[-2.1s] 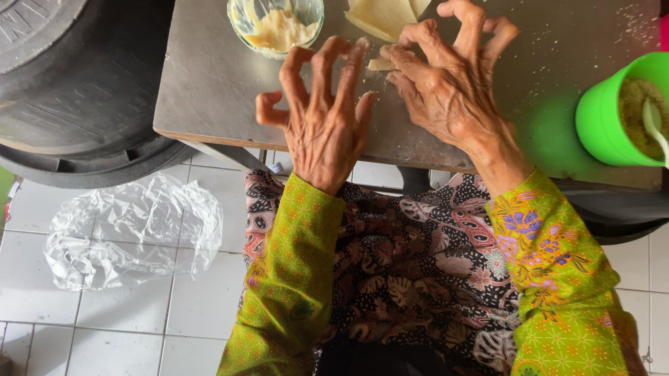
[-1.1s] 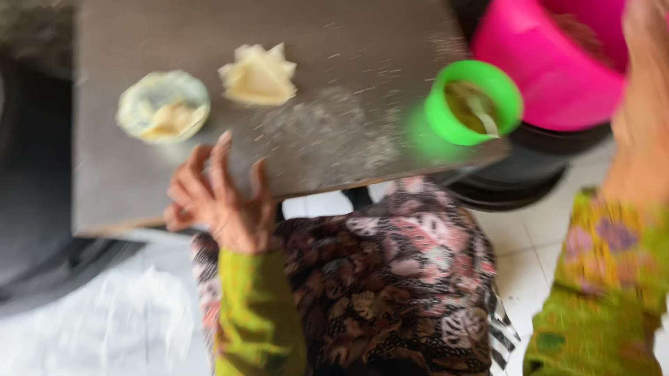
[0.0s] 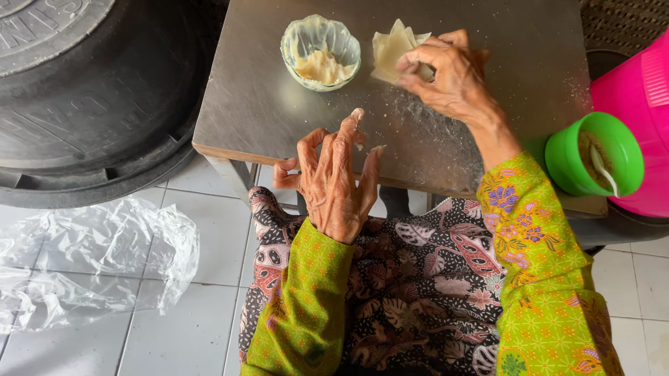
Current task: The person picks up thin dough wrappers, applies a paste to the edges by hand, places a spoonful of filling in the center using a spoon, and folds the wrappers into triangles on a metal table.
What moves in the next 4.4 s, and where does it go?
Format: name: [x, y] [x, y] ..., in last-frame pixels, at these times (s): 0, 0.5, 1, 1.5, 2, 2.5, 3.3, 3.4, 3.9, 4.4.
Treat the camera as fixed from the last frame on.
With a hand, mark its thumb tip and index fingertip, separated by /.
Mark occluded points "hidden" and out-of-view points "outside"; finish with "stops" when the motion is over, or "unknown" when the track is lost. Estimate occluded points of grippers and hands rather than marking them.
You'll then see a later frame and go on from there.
thin triangular dough wrapper: [402, 52] [416, 42] [414, 109] [419, 137] [405, 125] [387, 138] [390, 138] [391, 139] [393, 139] [394, 131]
left hand: [379, 153]/[357, 110] [380, 156]/[358, 112] [402, 154]/[366, 107] [396, 157]/[387, 142] [383, 160]/[385, 135] [384, 171]/[377, 146] [379, 169]/[360, 128] [381, 170]/[363, 128] [385, 172]/[370, 130] [398, 174]/[376, 147]
right hand: [401, 80]/[403, 73] [432, 36]/[428, 40] [449, 93]/[433, 93] [433, 138]/[427, 133] [408, 144]/[411, 134] [376, 102]/[363, 88] [345, 98]/[340, 84] [344, 98]/[337, 86] [368, 110]/[370, 88] [424, 115]/[400, 102]

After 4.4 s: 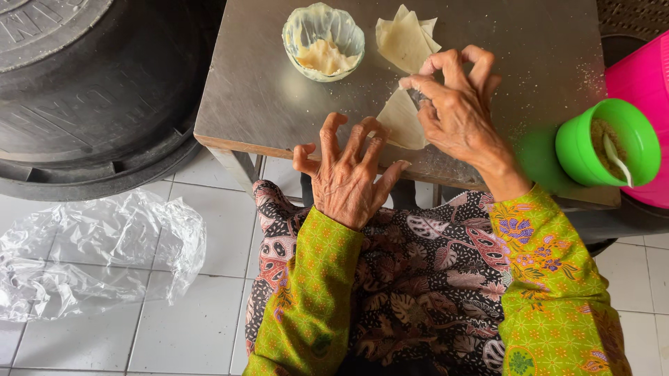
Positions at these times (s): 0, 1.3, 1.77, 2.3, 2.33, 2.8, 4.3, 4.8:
small white plastic spoon: [616, 158] [616, 158] [616, 158] [610, 161] [609, 160] [609, 153] [422, 120] [423, 124]
left hand: [405, 164]/[383, 137] [405, 167]/[384, 136] [407, 168]/[388, 138] [409, 159]/[388, 140] [408, 159]/[388, 139] [407, 157]/[383, 126] [378, 157]/[370, 132] [380, 156]/[370, 131]
right hand: [432, 105]/[408, 91] [423, 109]/[401, 108] [445, 156]/[426, 139] [597, 186]/[611, 175] [603, 184]/[612, 174] [621, 179]/[619, 166] [459, 115]/[445, 113] [457, 124]/[446, 120]

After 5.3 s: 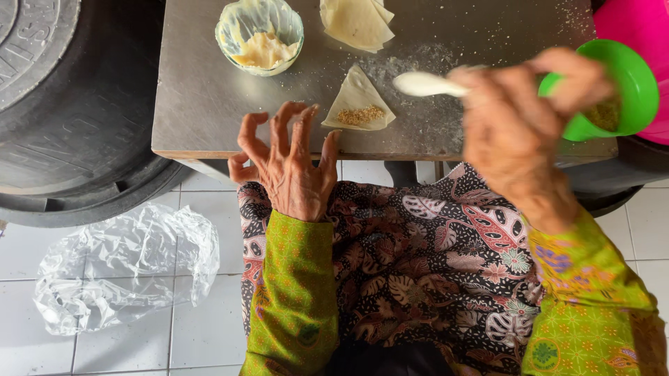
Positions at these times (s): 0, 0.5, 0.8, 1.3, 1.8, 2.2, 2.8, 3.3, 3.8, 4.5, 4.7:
small white plastic spoon: [432, 85] [600, 93] [598, 96] [593, 104] stops
left hand: [333, 136]/[314, 109] [333, 136]/[321, 120] [336, 133]/[317, 115] [326, 131]/[317, 121] [338, 128]/[327, 108] [347, 122]/[342, 104] [347, 125]/[342, 104] [348, 122]/[343, 111] [354, 125]/[345, 114] [347, 111]/[344, 104] [345, 107]/[343, 97]
right hand: [476, 95]/[464, 82] [627, 116]/[627, 99] [548, 121]/[545, 109] [405, 129]/[401, 114] [390, 121]/[379, 115] [380, 127]/[372, 121] [377, 126]/[365, 117] [367, 137]/[366, 115] [365, 120]/[369, 112] [371, 120]/[368, 106] [368, 123]/[369, 106]

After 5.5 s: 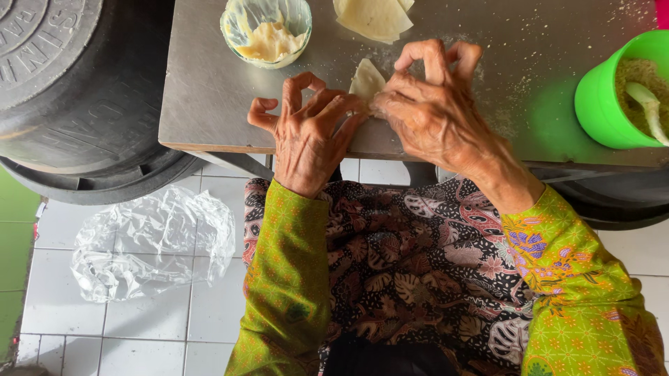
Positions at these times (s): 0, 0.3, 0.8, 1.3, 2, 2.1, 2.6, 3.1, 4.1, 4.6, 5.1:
thin triangular dough wrapper: [367, 86] [367, 84] [364, 77] [363, 79] [362, 83] [363, 82] [363, 81] [365, 78] [356, 77] [360, 63] [374, 86]
left hand: [364, 117]/[357, 102] [361, 108]/[359, 99] [356, 110]/[359, 92] [356, 106]/[358, 91] [353, 101]/[351, 96] [350, 99]/[351, 97] [361, 97]/[355, 90] [363, 98]/[358, 90] [328, 102]/[346, 76] [333, 99]/[335, 66] [371, 108]/[348, 65]
right hand: [384, 113]/[384, 107] [382, 115]/[383, 96] [381, 104]/[382, 90] [384, 96]/[384, 90] [383, 92]/[382, 86] [385, 91]/[381, 86] [384, 98]/[385, 89] [389, 90]/[383, 83] [394, 102]/[375, 69] [396, 80]/[372, 50] [392, 89]/[381, 69]

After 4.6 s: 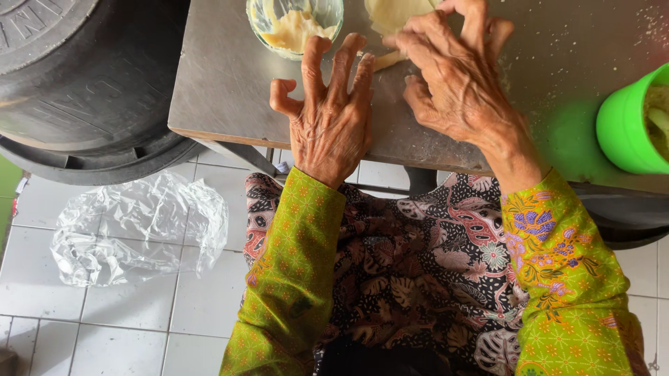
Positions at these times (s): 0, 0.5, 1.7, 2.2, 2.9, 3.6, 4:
thin triangular dough wrapper: [387, 61] [401, 85] hidden hidden hidden hidden hidden
thin triangular dough wrapper: hidden hidden hidden [390, 13] outside [402, 91] [403, 118]
left hand: [354, 94]/[362, 60] [397, 107]/[381, 61] [391, 122]/[377, 85] [353, 129]/[330, 92] [346, 128]/[319, 93] [387, 143]/[379, 120] [387, 145]/[378, 123]
right hand: [420, 81]/[400, 49] [421, 90]/[410, 68] outside [401, 47]/[397, 24] outside [406, 126]/[402, 99] [339, 66]/[325, 39]

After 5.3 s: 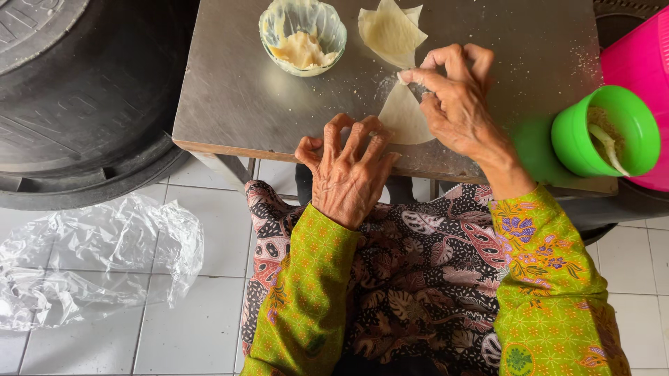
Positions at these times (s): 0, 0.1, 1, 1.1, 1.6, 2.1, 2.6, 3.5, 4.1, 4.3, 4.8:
thin triangular dough wrapper: [403, 117] [402, 116] [399, 116] [400, 116] [405, 117] [402, 116] [403, 116] [403, 126] [402, 133] [412, 115] [410, 117]
left hand: [392, 157]/[384, 137] [392, 158]/[384, 137] [391, 158]/[385, 135] [391, 158]/[385, 135] [390, 158]/[385, 137] [390, 159]/[385, 137] [390, 159]/[382, 138] [385, 155]/[373, 136] [389, 156]/[379, 133] [395, 153]/[384, 124] [390, 153]/[383, 122]
right hand: [432, 96]/[407, 85] [431, 100]/[407, 90] [433, 108]/[404, 101] [432, 101]/[405, 93] [447, 103]/[418, 93] [427, 104]/[409, 103] [440, 109]/[408, 98] [333, 75]/[322, 58] [343, 90]/[351, 67] [500, 144]/[510, 119] [602, 173]/[613, 167]

